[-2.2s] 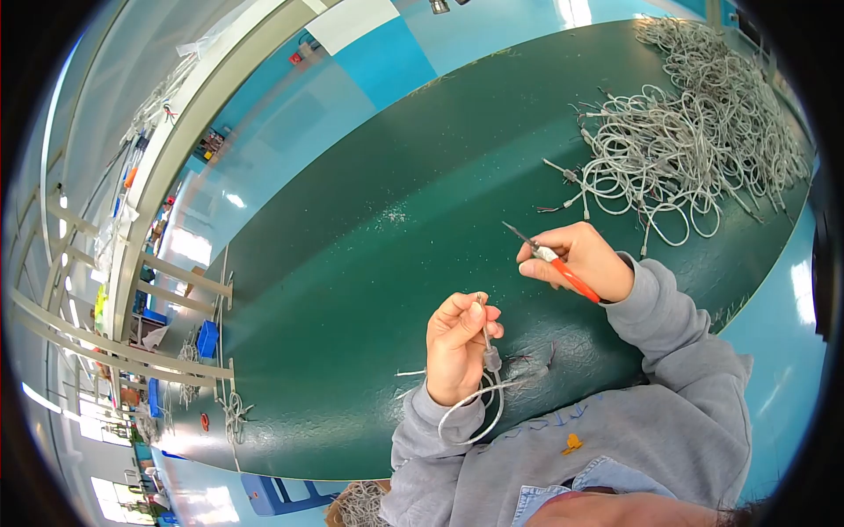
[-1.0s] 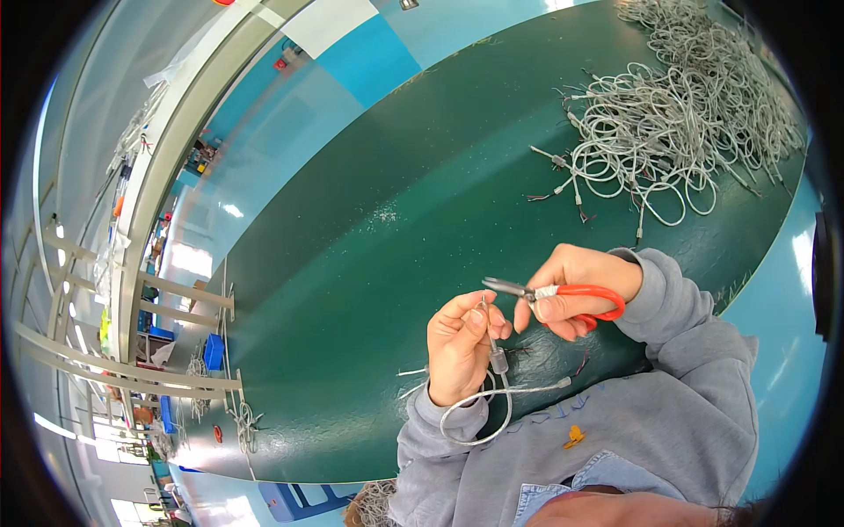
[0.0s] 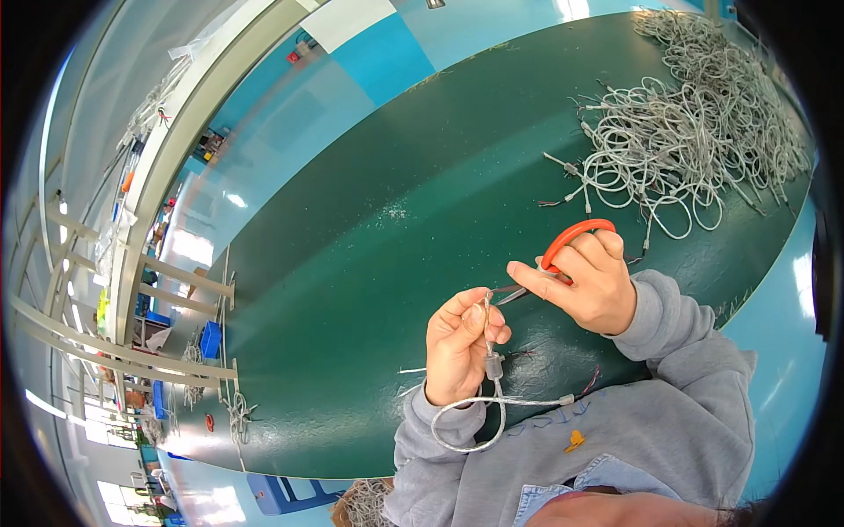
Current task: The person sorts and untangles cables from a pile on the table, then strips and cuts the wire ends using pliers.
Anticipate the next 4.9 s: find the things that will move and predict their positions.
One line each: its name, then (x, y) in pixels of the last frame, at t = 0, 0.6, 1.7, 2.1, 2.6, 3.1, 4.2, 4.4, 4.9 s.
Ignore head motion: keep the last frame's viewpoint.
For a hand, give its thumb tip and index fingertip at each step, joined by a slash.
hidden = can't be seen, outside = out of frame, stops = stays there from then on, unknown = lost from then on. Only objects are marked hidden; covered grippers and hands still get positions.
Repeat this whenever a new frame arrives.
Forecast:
red-handled scissors: (547, 266) (547, 266) (549, 274) (547, 260) (556, 284) (696, 113) (560, 248) (549, 244) (520, 243)
looped grey cable: (498, 399) (498, 399) (498, 400) (497, 399) (519, 391) hidden hidden hidden hidden
looped grey cable: hidden hidden hidden hidden hidden (463, 359) (458, 349) (482, 352) (501, 364)
left hand: (473, 306)/(484, 290) (472, 307)/(484, 291) (471, 306)/(484, 293) (471, 306)/(479, 287) (507, 309)/(509, 282) (402, 343)/(403, 333) (415, 317)/(411, 313) (447, 303)/(440, 298) (495, 296)/(485, 272)
right hand: (553, 287)/(524, 267) (551, 287)/(525, 266) (550, 289)/(521, 272) (552, 277)/(527, 262) (532, 302)/(514, 267) (677, 97)/(673, 83) (537, 258)/(530, 237) (520, 265)/(510, 239) (505, 267)/(490, 248)

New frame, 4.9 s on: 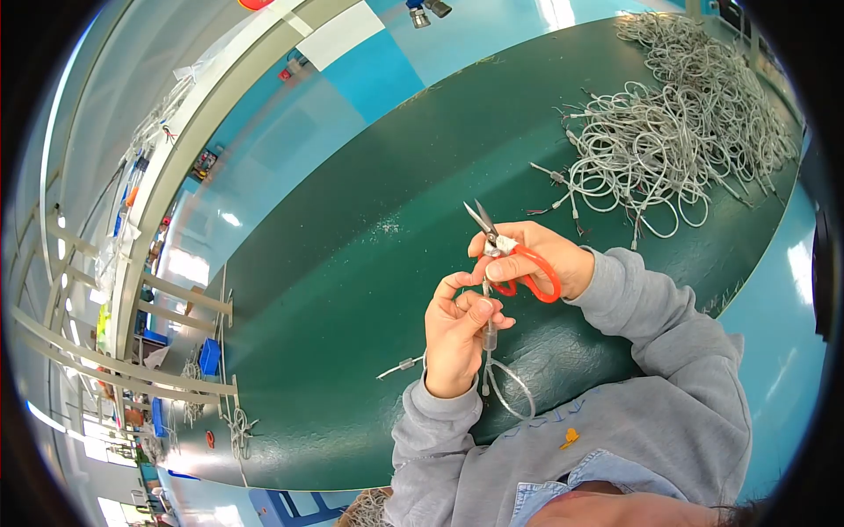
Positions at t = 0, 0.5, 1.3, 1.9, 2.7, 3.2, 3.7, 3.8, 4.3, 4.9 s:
red-handled scissors: (505, 248) (526, 255) (526, 258) (525, 293) (536, 289) (538, 314) (540, 313) (540, 313) (540, 312) (519, 275)
looped grey cable: (493, 364) (492, 362) (484, 380) (489, 381) (486, 381) (487, 393) (487, 393) (487, 393) (487, 386) (486, 381)
left hand: (485, 299)/(474, 278) (483, 310)/(475, 281) (496, 324)/(493, 307) (495, 326)/(498, 312) (482, 321)/(490, 306) (477, 322)/(492, 314) (479, 322)/(493, 314) (479, 322)/(493, 314) (483, 327)/(492, 315) (499, 332)/(485, 317)
right hand: (491, 271)/(477, 255) (499, 280)/(490, 250) (498, 284)/(492, 261) (509, 307)/(495, 291) (520, 319)/(508, 297) (524, 351)/(519, 325) (530, 351)/(521, 323) (529, 350)/(521, 322) (528, 350)/(525, 326) (497, 309)/(487, 283)

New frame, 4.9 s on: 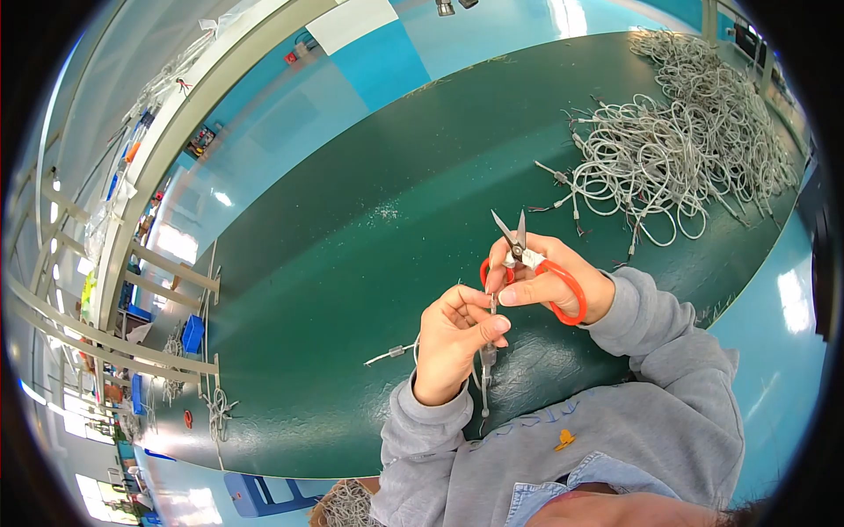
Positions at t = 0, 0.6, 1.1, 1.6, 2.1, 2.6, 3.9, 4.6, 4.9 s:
red-handled scissors: (529, 261) (535, 253) (536, 271) (544, 281) (544, 304) (545, 303) (542, 265) (538, 281) (528, 287)
looped grey cable: (487, 368) (485, 373) (485, 371) (488, 367) (485, 368) (485, 368) (491, 367) (495, 352) (492, 354)
left hand: (503, 318)/(490, 303) (504, 317)/(501, 306) (505, 316)/(507, 307) (493, 308)/(499, 295) (491, 311)/(494, 303) (490, 310)/(495, 301) (491, 314)/(484, 302) (494, 311)/(480, 281) (501, 315)/(480, 285)
right hand: (505, 293)/(496, 267) (511, 286)/(501, 266) (518, 297)/(505, 277) (526, 307)/(516, 291) (528, 338)/(528, 315) (530, 337)/(530, 316) (512, 296)/(501, 272) (507, 301)/(494, 262) (496, 309)/(486, 278)

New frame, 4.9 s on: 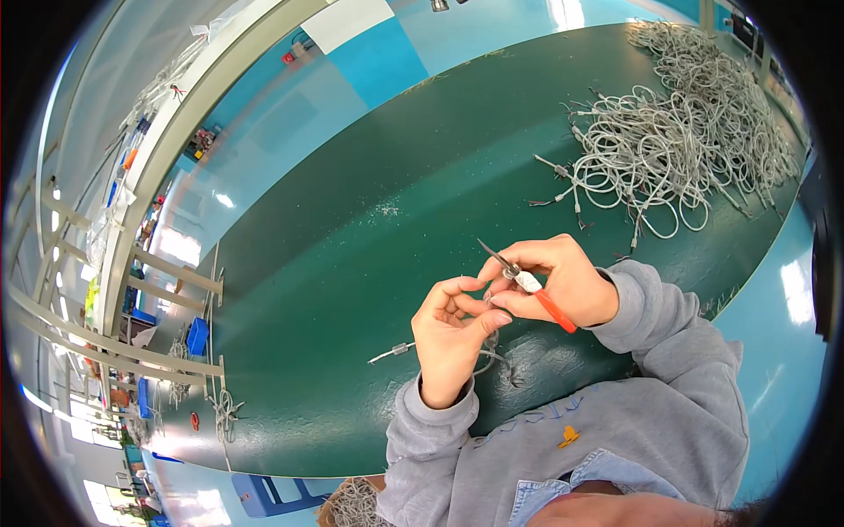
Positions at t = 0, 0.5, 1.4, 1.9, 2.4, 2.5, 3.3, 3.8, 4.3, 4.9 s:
red-handled scissors: (529, 283) (537, 268) (526, 290) (545, 271) (521, 308) (519, 317) (543, 282) (524, 292) (552, 286) (534, 284)
left hand: (502, 311)/(481, 281) (492, 306)/(480, 280) (503, 306)/(473, 275) (494, 305)/(477, 277) (494, 302)/(479, 278) (497, 302)/(479, 277) (477, 299)/(477, 281) (489, 299)/(479, 285) (482, 295)/(488, 277) (474, 296)/(483, 280)
right hand: (497, 306)/(486, 275) (503, 287)/(499, 264) (500, 298)/(495, 276) (510, 280)/(509, 267) (514, 302)/(502, 295) (511, 307)/(499, 300) (515, 284)/(514, 267) (502, 289)/(495, 269) (516, 284)/(518, 267) (521, 294)/(515, 261)

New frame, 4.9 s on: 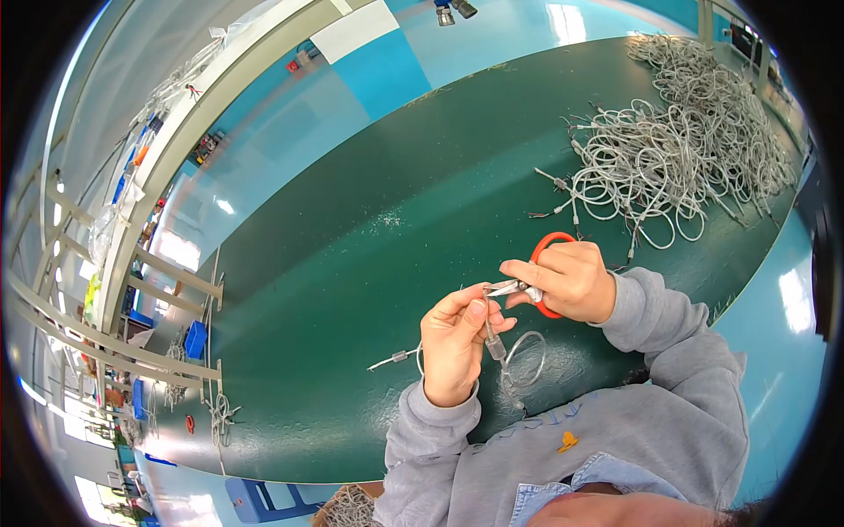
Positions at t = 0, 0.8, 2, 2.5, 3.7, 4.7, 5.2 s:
red-handled scissors: (533, 290) (544, 282) (521, 264) (542, 253) (549, 257) (548, 263) (532, 269)
looped grey cable: (505, 361) (504, 355) (497, 352) (480, 367) (482, 371) (486, 366) (493, 355)
right hand: (520, 300)/(515, 268) (526, 282)/(521, 264) (501, 282)/(488, 262) (543, 263)/(525, 250) (543, 267)/(525, 251) (539, 270)/(522, 277) (506, 297)/(494, 268)

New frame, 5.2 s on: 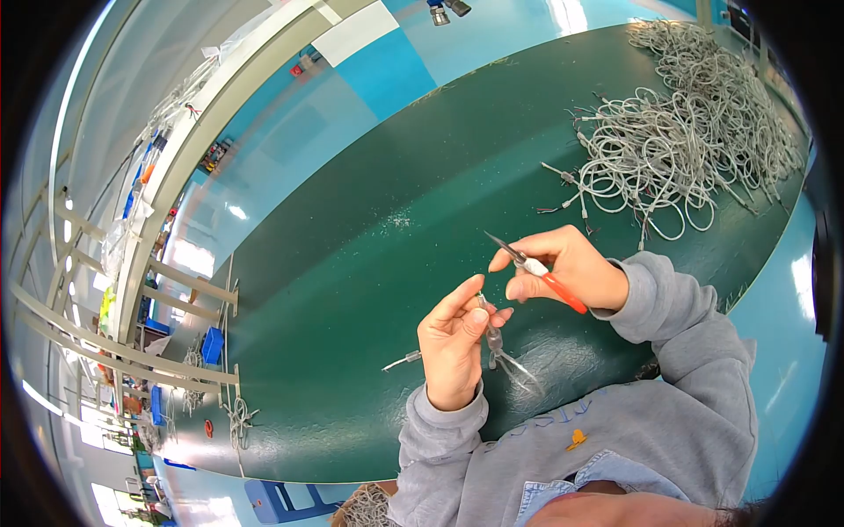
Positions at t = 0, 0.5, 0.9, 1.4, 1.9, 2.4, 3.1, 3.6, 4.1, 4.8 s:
red-handled scissors: (537, 269) (537, 298) (535, 296) (538, 302) (538, 299) (538, 298) (540, 303) (537, 302) (547, 307) (537, 299)
looped grey cable: (500, 356) (502, 356) (496, 359) (486, 359) (495, 363) (494, 359) (480, 353) (491, 346) (500, 341) (504, 370)
right hand: (511, 298)/(498, 269) (521, 309)/(518, 284) (519, 311)/(514, 284) (520, 330)/(513, 299) (519, 322)/(513, 288) (522, 312)/(522, 285) (526, 323)/(527, 295) (531, 299)/(532, 278) (530, 336)/(521, 335) (538, 294)/(525, 274)

